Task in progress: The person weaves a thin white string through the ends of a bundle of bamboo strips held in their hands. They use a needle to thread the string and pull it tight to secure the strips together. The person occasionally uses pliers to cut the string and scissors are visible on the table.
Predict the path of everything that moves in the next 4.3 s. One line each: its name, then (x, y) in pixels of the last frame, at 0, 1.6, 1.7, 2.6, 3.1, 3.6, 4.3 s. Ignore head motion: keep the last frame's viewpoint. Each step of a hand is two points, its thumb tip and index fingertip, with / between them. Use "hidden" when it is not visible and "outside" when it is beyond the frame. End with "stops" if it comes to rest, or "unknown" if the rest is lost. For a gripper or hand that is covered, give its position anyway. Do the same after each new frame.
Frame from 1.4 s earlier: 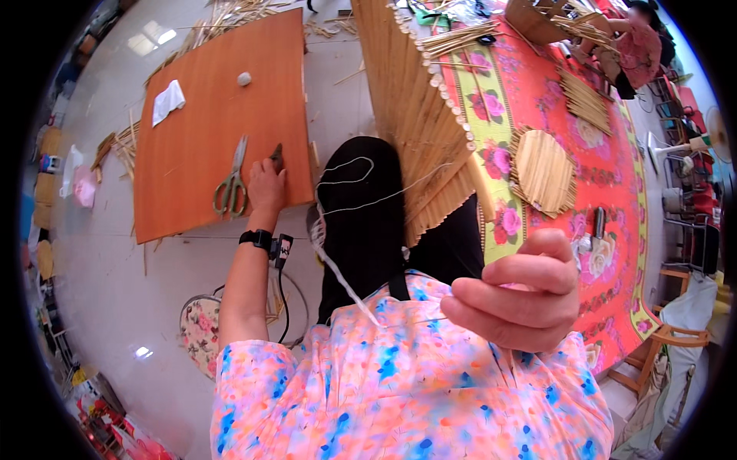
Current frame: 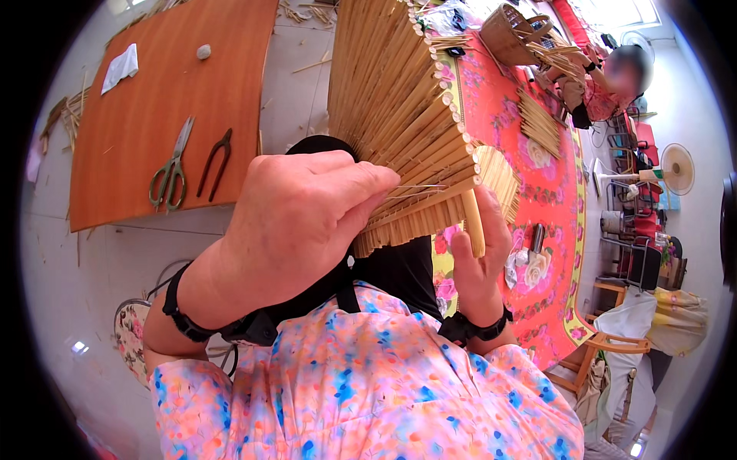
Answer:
stitched bamboo strip panel: (397, 115) (415, 111) (427, 103) (428, 101) (408, 90) (399, 93) (398, 92)
thin white string: (397, 198) (417, 195) (419, 194) hidden hidden hidden hidden
left hand: (370, 190)/(386, 177) (382, 190)/(401, 179) (378, 188)/(398, 178) (353, 184)/(376, 171) (342, 181)/(364, 172) (317, 191)/(330, 184) (337, 183)/(351, 174)
right hand: (447, 224)/(466, 176) (425, 229)/(451, 173) (420, 228)/(450, 169) (401, 233)/(439, 156) (400, 232)/(430, 157) (392, 234)/(440, 154) (393, 232)/(434, 151)

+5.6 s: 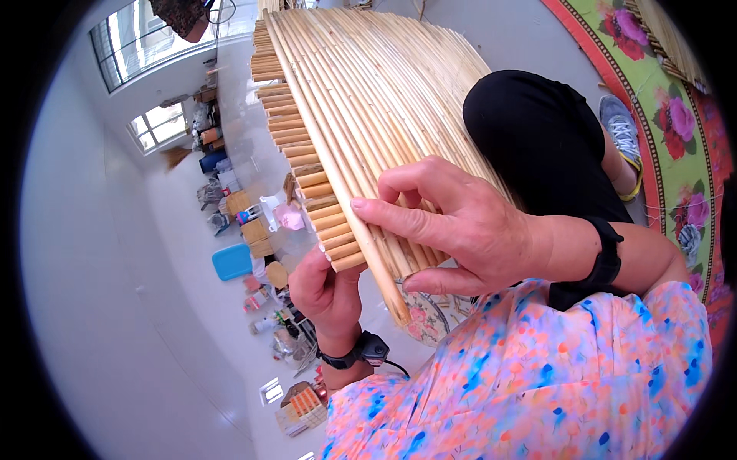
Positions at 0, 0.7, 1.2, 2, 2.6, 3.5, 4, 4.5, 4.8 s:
stitched bamboo strip panel: (374, 109) (356, 106) (352, 103) (352, 107) (355, 100) (373, 130) (292, 213) (416, 33) (513, 34)
thin white string: hidden (391, 243) (384, 262) hidden hidden hidden hidden (342, 349) (342, 349)
long sewing needle: hidden hidden (426, 194) (421, 186) (426, 194) (363, 204) stops
left hand: (357, 249)/(342, 234) (371, 232)/(365, 231) (383, 229)/(375, 231) (372, 232)/(340, 219) (380, 220)/(302, 173) (306, 143)/(246, 114) (256, 297)/(236, 266) (397, 182)/(385, 129) (507, 174)/(533, 157)
right hand: (412, 272)/(356, 208) (428, 241)/(381, 187) (443, 229)/(378, 190) (421, 238)/(366, 195) (419, 246)/(363, 199) (444, 209)/(411, 240) (382, 273)/(382, 266) (601, 207)/(587, 135) unknown

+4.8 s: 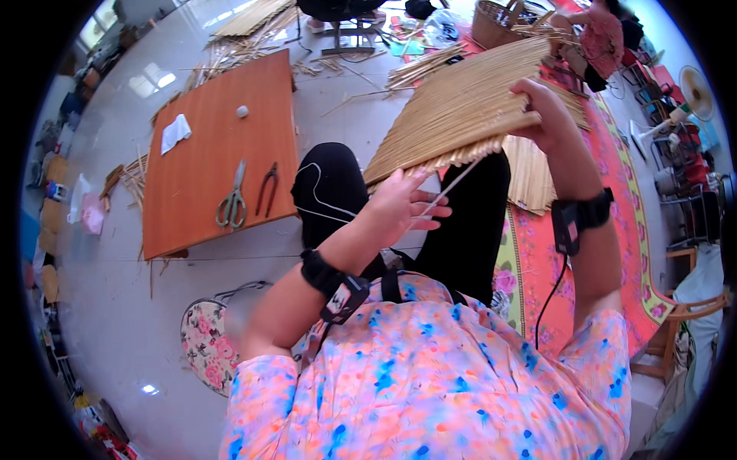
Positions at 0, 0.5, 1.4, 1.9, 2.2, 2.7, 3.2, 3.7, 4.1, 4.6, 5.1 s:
stitched bamboo strip panel: (461, 109) (440, 115) (380, 111) (372, 111) (372, 111) (372, 111) (372, 111) (372, 111) (376, 110) (378, 102) (373, 100)
dark metal pliers: (268, 186) (268, 186) (268, 186) (268, 186) (268, 186) (268, 186) (273, 186) (285, 182) (346, 172) (391, 151) (389, 148)
thin white string: (317, 201) (327, 191) (440, 198) (408, 241) (404, 236) (446, 148) (430, 149) (411, 150) hidden hidden hidden
long sewing needle: (349, 123) (349, 123) (349, 123) (349, 123) (349, 123) (349, 123) (349, 123) (349, 123) (349, 123) (369, 127) (385, 131)
left hand: (421, 167)/(428, 173) (425, 186)/(429, 197) (490, 288)/(496, 272) (361, 239)/(371, 218) (361, 235)/(366, 218) (293, 202)/(298, 194) (274, 194)/(266, 190) (283, 186)/(286, 188) (347, 186)/(356, 175) (390, 180)/(389, 156) (390, 174)/(387, 157)
right hand: (515, 84)/(506, 96) (477, 69)/(471, 81) (371, 82)/(382, 94) (383, 72)/(390, 100) (410, 139)/(401, 144) (481, 139)/(475, 150) (545, 159)/(554, 153) (412, 118)/(416, 111) (399, 117)/(413, 118) (411, 109)/(422, 118) (399, 117)/(418, 119)

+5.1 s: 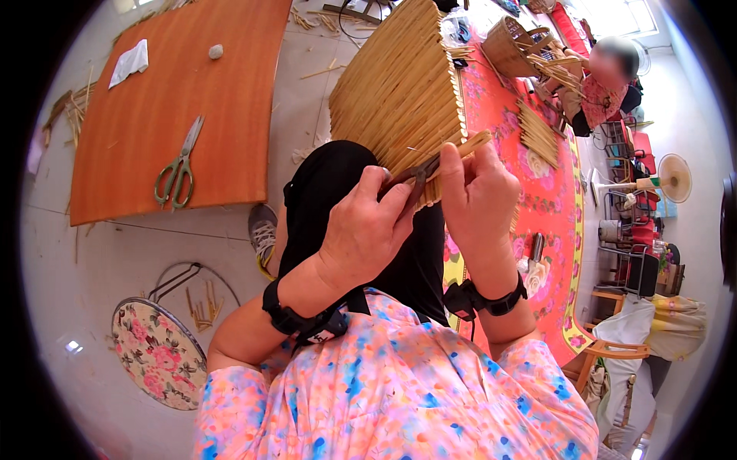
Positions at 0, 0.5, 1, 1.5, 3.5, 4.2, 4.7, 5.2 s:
dark metal pliers: (417, 176) (291, 150) (221, 144) (226, 134) (223, 163) stops
thin white string: hidden (371, 127) (396, 150) (396, 150) (427, 177) (330, 169) (330, 153) (335, 124)
long sewing needle: (416, 151) (272, 122) (327, 148) (327, 148) (218, 120) (253, 144) (287, 138) (300, 105)
left hand: (406, 204)/(408, 183) (289, 193)/(302, 176) (226, 165)/(217, 158) (238, 145)/(226, 140) (219, 99)/(223, 103) (309, 149)/(307, 115) (333, 122)/(327, 133) (359, 72)/(362, 110)
right hand: (448, 147)/(463, 153) (469, 145)/(475, 154) (451, 150)/(468, 140) (435, 197)/(464, 161) (503, 193)/(493, 198) (437, 187)/(444, 154) (434, 188)/(432, 166) (391, 184)/(435, 147)

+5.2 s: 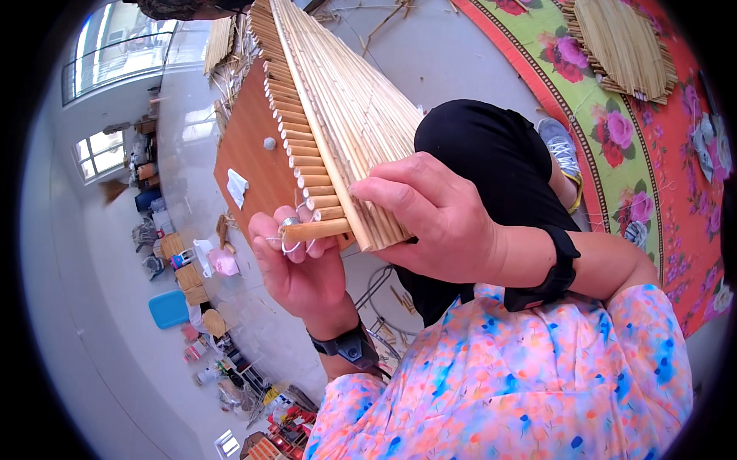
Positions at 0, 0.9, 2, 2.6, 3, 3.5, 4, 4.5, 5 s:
stitched bamboo strip panel: (343, 127) (336, 135) (239, 275) stops
thin white string: (288, 244) (309, 203) (266, 330) (256, 362) (250, 351) (272, 320) (308, 310) (274, 326) (283, 294)
long sewing needle: (273, 238) (279, 189) hidden hidden (190, 345) (231, 323) hidden hidden hidden
left hand: (243, 238)/(269, 252) (262, 231)/(286, 208) (186, 358)/(210, 366) (187, 384)/(200, 391) (185, 374)/(201, 379) (208, 343)/(219, 341) (262, 309)/(257, 301) (245, 359)/(239, 351) (240, 314)/(234, 300)
right hand: (376, 235)/(362, 188) (386, 225)/(380, 188) (324, 287)/(315, 274) (305, 278)/(268, 267) (293, 339)/(278, 320) (322, 274)/(331, 280) (383, 296)/(362, 284) (312, 301)/(292, 289) (320, 279)/(321, 279)

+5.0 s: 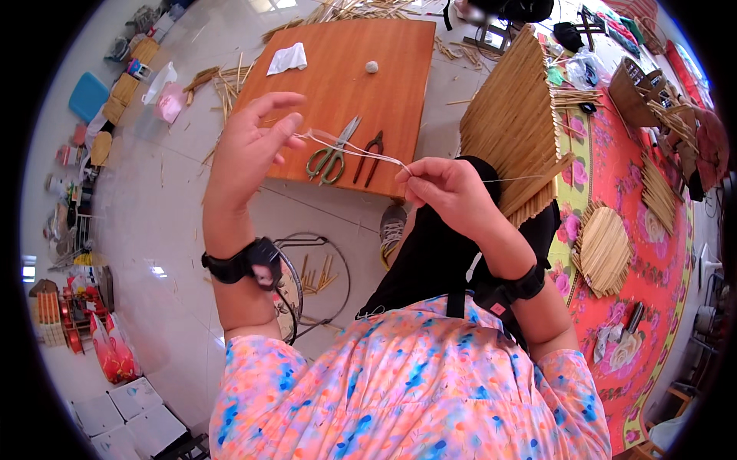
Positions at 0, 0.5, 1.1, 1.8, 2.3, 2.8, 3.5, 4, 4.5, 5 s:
stitched bamboo strip panel: (512, 121) (512, 121) (512, 121) (512, 121) (512, 121) (515, 129) (542, 140) (536, 141) (524, 132) (526, 150)
thin white string: (368, 154) (416, 180) (342, 140) (436, 208) (506, 177) (521, 184) (532, 137) (500, 121) (493, 135) (537, 144)
long sewing needle: hidden hidden hidden hidden hidden hidden hidden (444, 109) (478, 118) (514, 130)
left hand: (297, 119)/(298, 104) (395, 173)/(405, 167) (213, 99)/(223, 94) (439, 179)/(445, 178) (473, 160)/(470, 162) (503, 191)/(501, 192) (474, 124)/(477, 132) (423, 114)/(430, 121) (423, 133)/(423, 143) (480, 153)/(484, 154)
right hand: (409, 179)/(399, 181) (417, 180)/(405, 188) (424, 192)/(424, 170) (466, 166)/(465, 153) (572, 165)/(571, 141) (521, 223)/(537, 205) (568, 153)/(576, 147) (595, 110)/(599, 99) (591, 147)/(597, 130) (556, 207)/(565, 205)

